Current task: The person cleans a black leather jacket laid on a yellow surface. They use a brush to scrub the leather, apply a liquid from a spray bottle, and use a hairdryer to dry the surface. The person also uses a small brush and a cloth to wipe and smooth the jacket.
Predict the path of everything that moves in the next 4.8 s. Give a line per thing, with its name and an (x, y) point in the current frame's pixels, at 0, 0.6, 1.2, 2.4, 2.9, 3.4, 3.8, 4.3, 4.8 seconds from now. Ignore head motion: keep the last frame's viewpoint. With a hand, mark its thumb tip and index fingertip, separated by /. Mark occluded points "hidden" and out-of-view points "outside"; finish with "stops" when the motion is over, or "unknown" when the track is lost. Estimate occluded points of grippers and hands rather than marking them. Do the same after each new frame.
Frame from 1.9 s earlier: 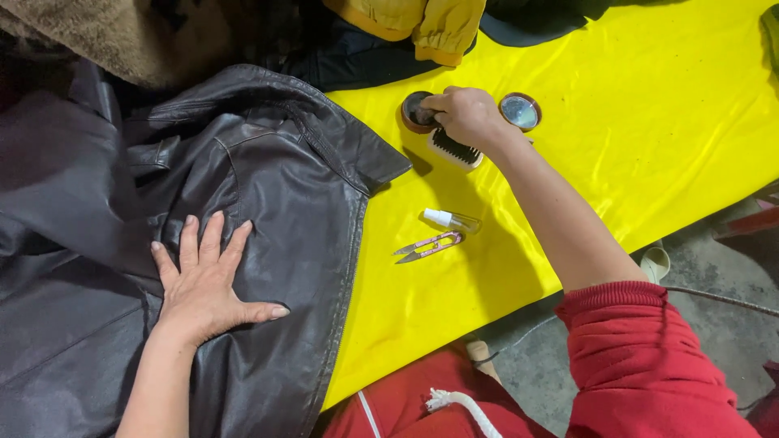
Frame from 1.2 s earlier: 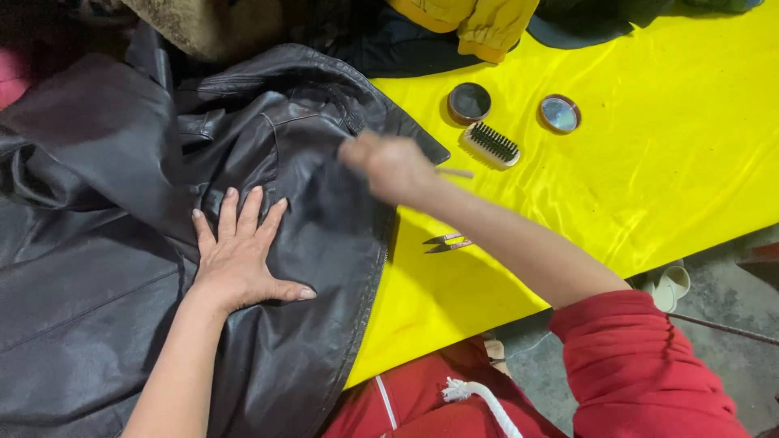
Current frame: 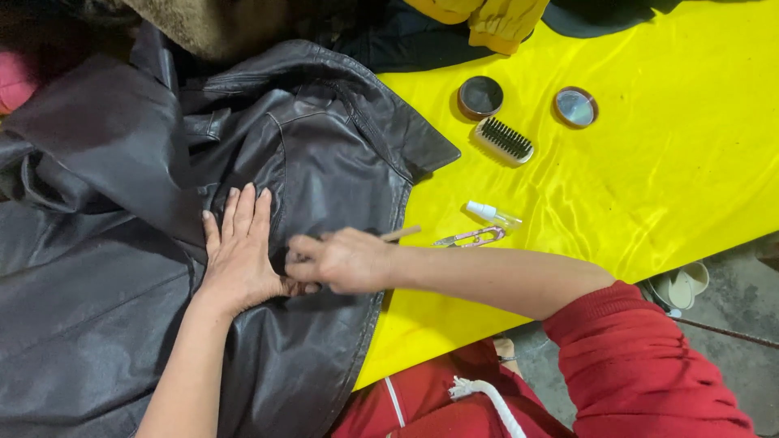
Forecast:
thin long-handled polish applicator brush: (365, 243) (450, 189) (445, 190) (371, 217) (369, 175) (460, 139) (533, 114) (525, 126) (526, 131)
left hand: (311, 295)/(265, 194) (321, 285)/(276, 189) (338, 281)/(295, 194) (302, 298)/(266, 197) (312, 297)/(266, 198) (311, 293)/(265, 194) (311, 293)/(277, 194) (324, 273)/(278, 196) (323, 265)/(278, 195)
right hand: (311, 278)/(291, 273) (386, 186)/(364, 181) (397, 195)/(386, 199) (321, 238)/(300, 235) (312, 189)/(292, 178) (411, 123)/(381, 126) (516, 95)/(505, 86) (499, 119)/(494, 105) (490, 215)/(480, 201)

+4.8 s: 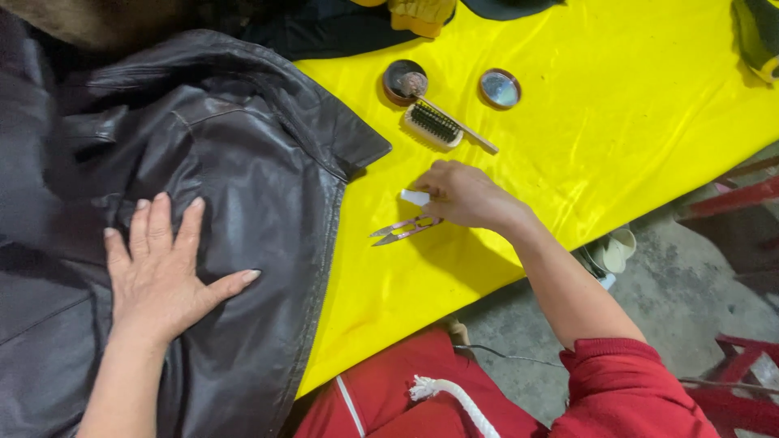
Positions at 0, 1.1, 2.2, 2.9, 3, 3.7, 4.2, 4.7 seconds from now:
black leather jacket: (158, 225) (158, 225) (158, 225) (158, 225) (158, 225) (158, 225) (158, 225) (143, 232)
small clear spray bottle with white top: (424, 198) (274, 147) (301, 143) (234, 110) (234, 145) (406, 169) (418, 169) (418, 169)
left hand: (253, 276)/(194, 205) (259, 279)/(193, 205) (259, 299)/(194, 203) (258, 300)/(194, 205) (257, 298)/(196, 203) (319, 275)/(321, 216) (286, 283)/(241, 217) (272, 206)/(262, 147)
right hand: (424, 206)/(414, 193) (268, 160)/(244, 135) (275, 212)/(241, 178) (217, 122)/(202, 85) (231, 155)/(196, 128) (403, 181)/(394, 154) (338, 182)/(340, 166) (288, 207)/(277, 171)

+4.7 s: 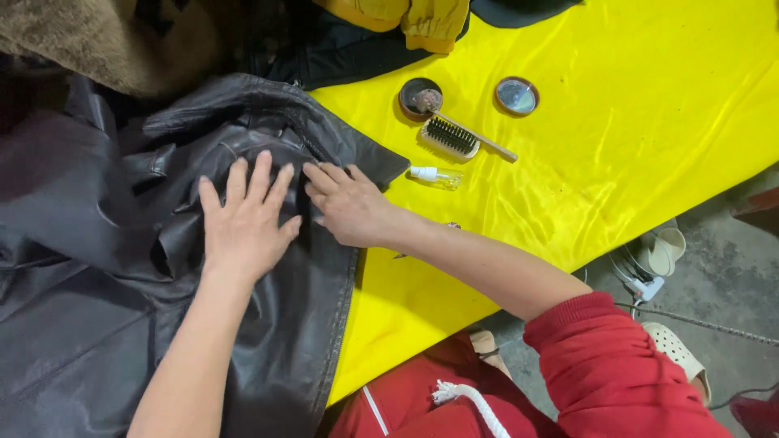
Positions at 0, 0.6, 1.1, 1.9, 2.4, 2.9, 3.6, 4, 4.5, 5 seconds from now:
black leather jacket: (189, 249) (175, 266) stops
wooden scrub brush with black bristles: (450, 137) (450, 137) (442, 134) (443, 145) (446, 133) (341, 212) (283, 266) (265, 270) (261, 164) (341, 159)
left hand: (298, 221)/(288, 167) (226, 258)/(229, 221) (224, 257)/(228, 224) (216, 255)/(221, 220) (251, 278)/(241, 242) (268, 299)/(245, 238) (268, 310)/(241, 228) (266, 310)/(226, 222) (271, 297)/(220, 223) (223, 268)/(211, 280)
right hand: (314, 220)/(303, 188) (373, 152)/(377, 140) (447, 159)/(452, 123) (443, 166)/(443, 128) (442, 151)/(448, 121) (330, 198)/(319, 199) (281, 286)/(260, 272) (263, 287)/(235, 278) (248, 174)/(237, 138) (334, 133)/(322, 132)

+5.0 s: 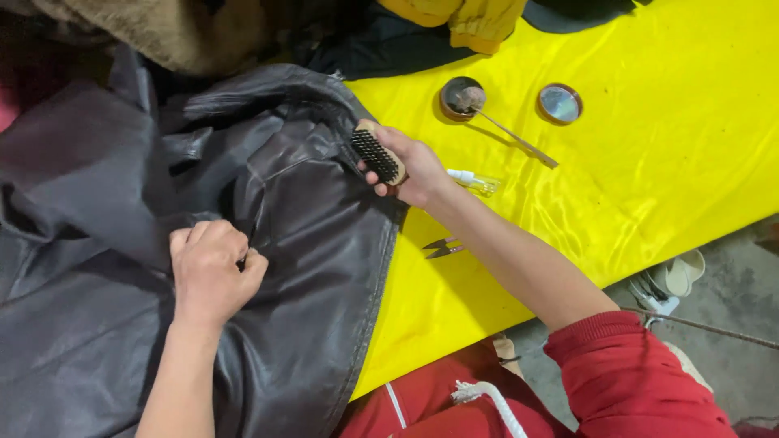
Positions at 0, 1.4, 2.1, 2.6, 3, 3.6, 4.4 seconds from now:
wooden scrub brush with black bristles: (379, 153) (341, 135) (302, 168) (291, 159) (321, 129) (318, 239) (371, 133)
left hand: (252, 254)/(240, 265) (343, 251)/(278, 158) (283, 257)/(249, 200) (285, 262)/(248, 202) (289, 271)/(246, 199) (273, 239)/(262, 207) (275, 220)/(268, 204)
right hand: (374, 126)/(360, 124) (328, 148)/(319, 124) (294, 183)/(277, 155) (279, 178)/(270, 161) (307, 140)/(314, 116) (310, 265)/(308, 244) (361, 144)/(355, 106)

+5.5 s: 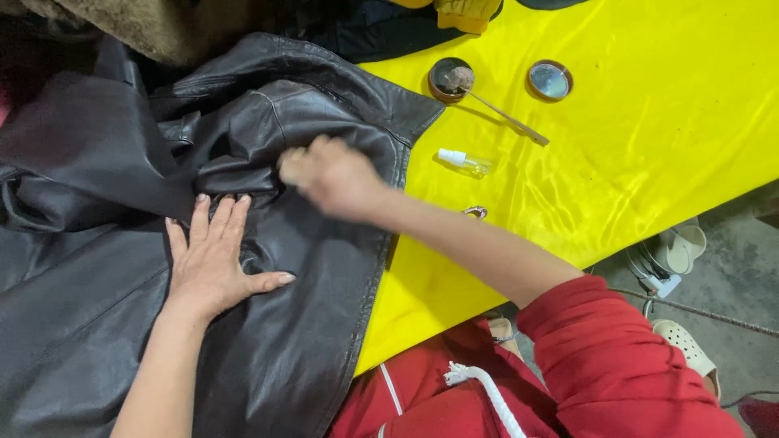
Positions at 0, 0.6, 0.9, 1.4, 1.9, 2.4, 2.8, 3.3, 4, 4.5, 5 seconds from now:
black leather jacket: (207, 225) (207, 225) (207, 225) (184, 259) (182, 250) (182, 250) (182, 250) (182, 257) (186, 258) (138, 267) (139, 264)
wooden scrub brush with black bristles: (302, 168) (348, 251) (474, 104) (514, 137) stops
left hand: (289, 282)/(243, 202) (261, 272)/(237, 208) (261, 335)/(240, 287) (249, 341)/(227, 303) (241, 353)/(191, 304) (244, 361)/(182, 305) (194, 352)/(163, 310) outside/(178, 430) (259, 436)/(242, 388) (81, 402)/(95, 380) (92, 402)/(103, 386)
right hand: (291, 187)/(282, 163) (356, 264)/(331, 254) (455, 108)/(450, 86) (307, 248)/(271, 199) (292, 240)/(262, 175) (274, 348)/(235, 300) (356, 331)/(307, 295) (343, 286)/(335, 267) (313, 273)/(302, 243) (358, 125)/(356, 118) (328, 98)/(339, 109)

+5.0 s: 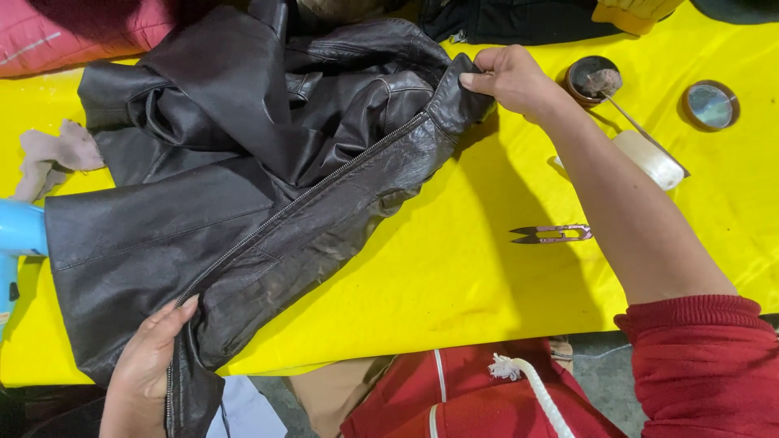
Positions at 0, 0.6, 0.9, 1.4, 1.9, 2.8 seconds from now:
black leather jacket: (250, 195) (270, 194) (308, 192) (299, 187) (297, 197) (265, 183)
left hand: (194, 301)/(202, 290) (221, 313)/(227, 281) (247, 334)/(257, 293) (345, 182)/(339, 169) (288, 196)/(261, 183) (69, 148)/(1, 111)
right hand: (459, 76)/(465, 90) (515, 143)/(495, 137) (515, 185)/(474, 176) (442, 59)/(452, 66) (451, 53)/(466, 23) (467, 59)/(476, 32)

